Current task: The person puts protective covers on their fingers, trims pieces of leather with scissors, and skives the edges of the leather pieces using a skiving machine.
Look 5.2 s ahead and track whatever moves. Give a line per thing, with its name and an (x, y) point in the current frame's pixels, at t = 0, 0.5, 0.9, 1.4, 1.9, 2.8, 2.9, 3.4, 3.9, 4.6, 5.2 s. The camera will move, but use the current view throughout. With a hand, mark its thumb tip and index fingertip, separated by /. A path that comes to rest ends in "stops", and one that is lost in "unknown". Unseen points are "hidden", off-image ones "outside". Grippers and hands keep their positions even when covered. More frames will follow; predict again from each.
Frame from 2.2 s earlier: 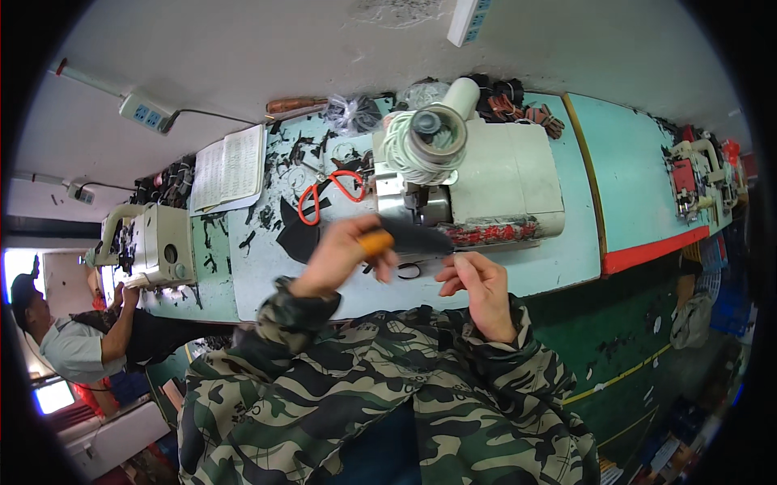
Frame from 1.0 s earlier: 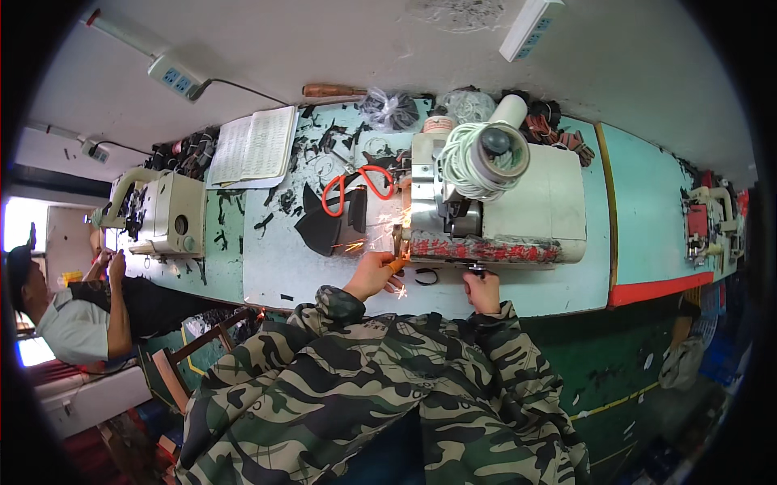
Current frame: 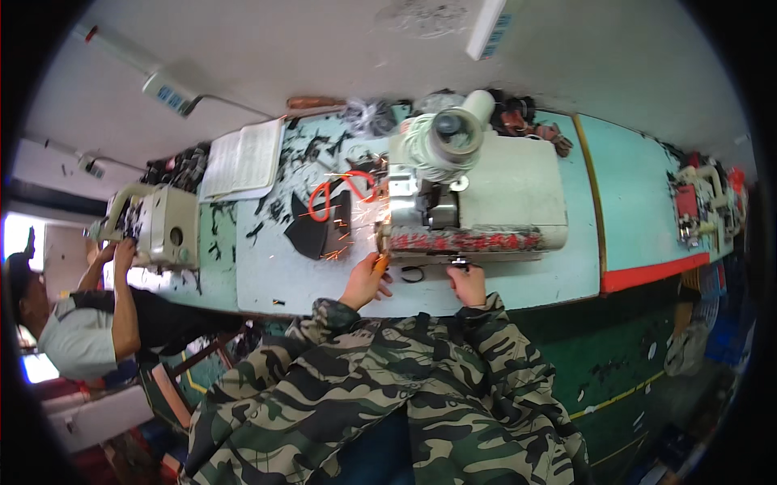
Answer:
red-handled scissors: (339, 188) (339, 188) (339, 188) (339, 188) (339, 188) (339, 188) (339, 188) (323, 180) (320, 148) stops
left hand: (381, 262)/(385, 262) (362, 275)/(362, 272) (395, 290)/(398, 276) (462, 328)/(473, 305) (359, 300)/(354, 284) (371, 254)/(371, 254) (346, 228)/(329, 215) (314, 204)/(305, 199) (315, 178)/(312, 176) (359, 186)/(368, 190) (360, 181)/(367, 194)
right hand: (447, 268)/(450, 274) (427, 278)/(425, 285) outside outside (465, 341)/(458, 328) (451, 265)/(456, 269) (450, 270)/(454, 273) (451, 274)/(452, 277) stops

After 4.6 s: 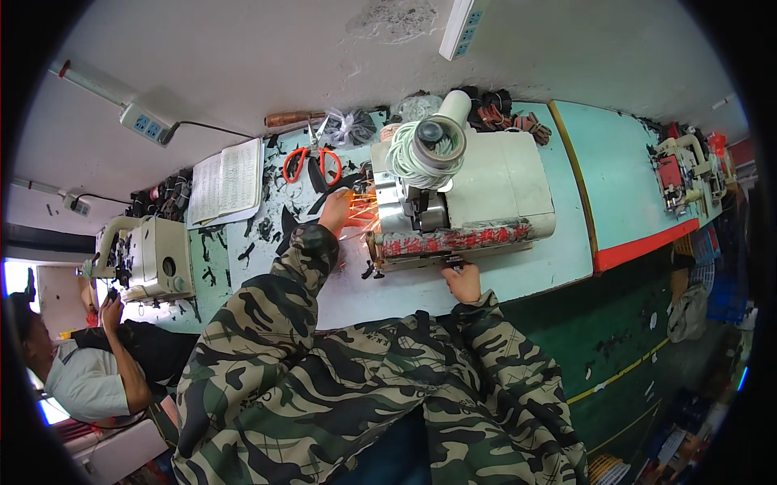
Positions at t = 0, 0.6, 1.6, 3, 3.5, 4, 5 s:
left hand: (351, 192)/(360, 196) (352, 187)/(359, 200) (355, 194)/(361, 192) (351, 195)/(358, 204) (350, 198)/(359, 200) (347, 229)/(351, 229) (354, 268)/(358, 272)

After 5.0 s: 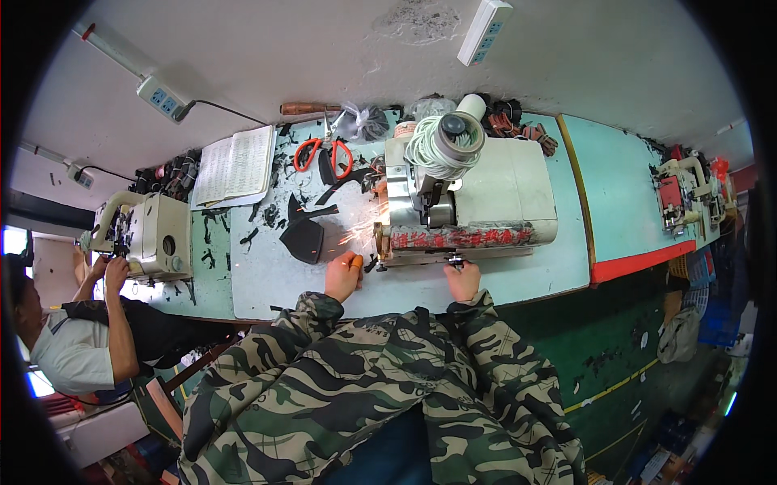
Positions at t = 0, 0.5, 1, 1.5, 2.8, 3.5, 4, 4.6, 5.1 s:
left hand: (359, 261)/(363, 266) (361, 260)/(364, 265) (362, 263)/(365, 266) (386, 264)/(389, 268) (387, 263)/(390, 268) (387, 264)/(391, 267) (386, 263)/(388, 265) (306, 227)/(296, 221) (332, 182)/(319, 180)

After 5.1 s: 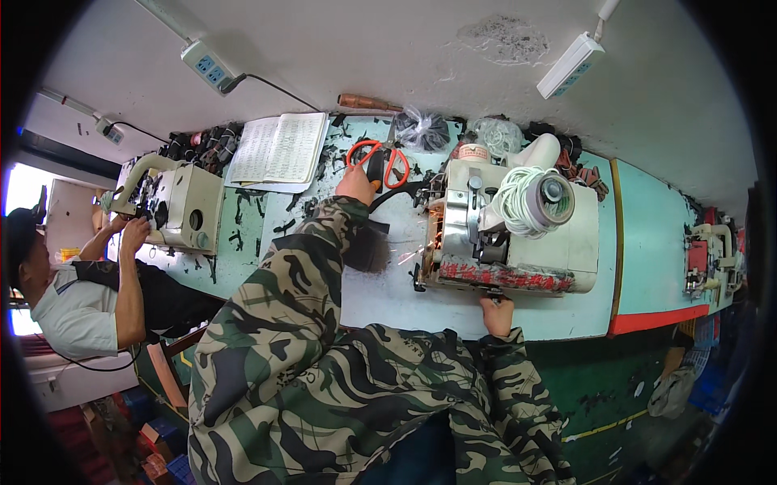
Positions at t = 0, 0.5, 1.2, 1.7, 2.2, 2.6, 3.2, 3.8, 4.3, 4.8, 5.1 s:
red-handled scissors: (382, 155) (382, 155) (382, 155) (382, 155) (370, 153) (386, 246) (444, 309) (413, 284) (385, 201) (370, 168) (370, 168)
narrow black leather piece: (375, 169) (348, 164) (350, 179) (350, 179) (350, 179) (350, 179) (350, 179) (350, 179) (350, 179) hidden hidden
pointed black leather piece: (376, 226) (376, 226) (351, 209) (339, 223) (316, 232) (306, 221) (369, 238) (365, 234) (342, 212) (435, 280) (451, 259)
left hand: (375, 184)/(361, 179) (349, 176)/(351, 174) (346, 207)/(345, 206) (336, 237)/(333, 231) (335, 242)/(331, 238) (320, 221)/(321, 217) (366, 230)/(366, 227) (362, 229)/(361, 231) (332, 214)/(333, 212) (424, 268)/(430, 256) (447, 250)/(442, 258)
right hand: (483, 300)/(486, 292) (485, 300)/(487, 293) (486, 309)/(492, 306) (377, 176)/(397, 166) (386, 168)/(386, 156) (402, 267)/(390, 225) (426, 322)/(432, 296) (400, 279)/(398, 284) (379, 214)/(394, 201) (448, 275)/(441, 279) (482, 267)/(478, 267)

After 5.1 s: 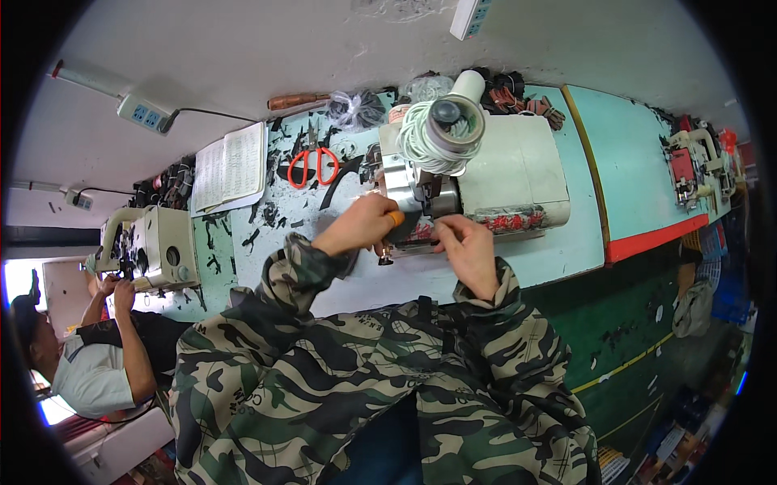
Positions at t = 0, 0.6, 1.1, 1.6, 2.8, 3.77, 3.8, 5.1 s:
pointed black leather piece: (408, 226) (452, 220) (445, 243) (461, 239) (281, 181) stops
left hand: (400, 218)/(398, 227) (426, 215)/(430, 229) (436, 245)/(448, 253) (435, 243)/(441, 260) (347, 210)/(357, 208) (321, 232)/(315, 227) (321, 231)/(315, 227) (356, 176)/(366, 182)
right hand: (439, 226)/(437, 227) (452, 224)/(458, 210) (460, 258)/(468, 235) (473, 253)/(471, 247) (488, 222)/(518, 185) (447, 132)/(435, 121) (443, 131)/(434, 118) (453, 259)/(454, 261)

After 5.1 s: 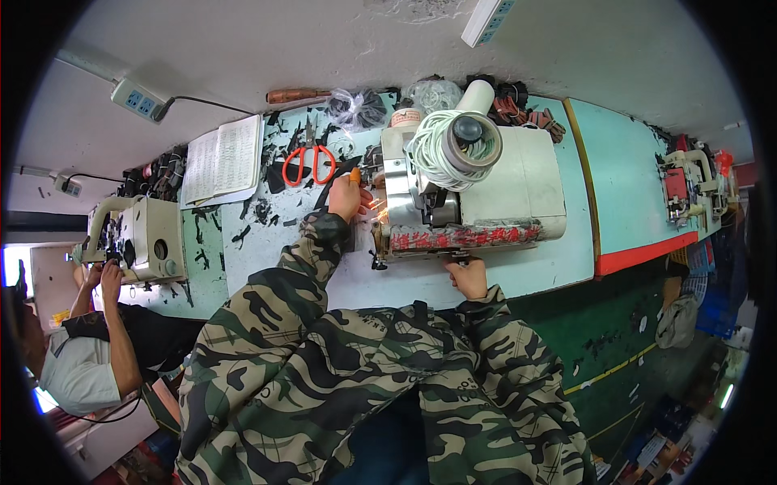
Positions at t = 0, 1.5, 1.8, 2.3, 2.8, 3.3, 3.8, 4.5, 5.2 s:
red-handled scissors: (310, 159) (310, 159) (310, 159) (310, 159) (308, 163) (301, 204) (384, 281) (393, 291) (369, 284)
wide black leather piece: (339, 264) (339, 264) (339, 264) (298, 212) (242, 240) (193, 261) (169, 347) (179, 339) (180, 333)
left hand: (353, 176)/(363, 183) (364, 179)/(370, 179) (347, 195)/(332, 190) (317, 214)/(311, 220) (292, 252)/(288, 249) (270, 240)/(272, 236) (308, 215)/(312, 208) (332, 223)/(336, 210) (326, 240)/(331, 229)
right hand: (447, 265)/(448, 266) (450, 265)/(452, 264) (452, 268)/(455, 272) (365, 285)/(369, 271) (313, 174)/(336, 150) (296, 193)/(307, 193) (376, 275)/(381, 267) (376, 285)/(390, 276) (348, 269)/(370, 264)

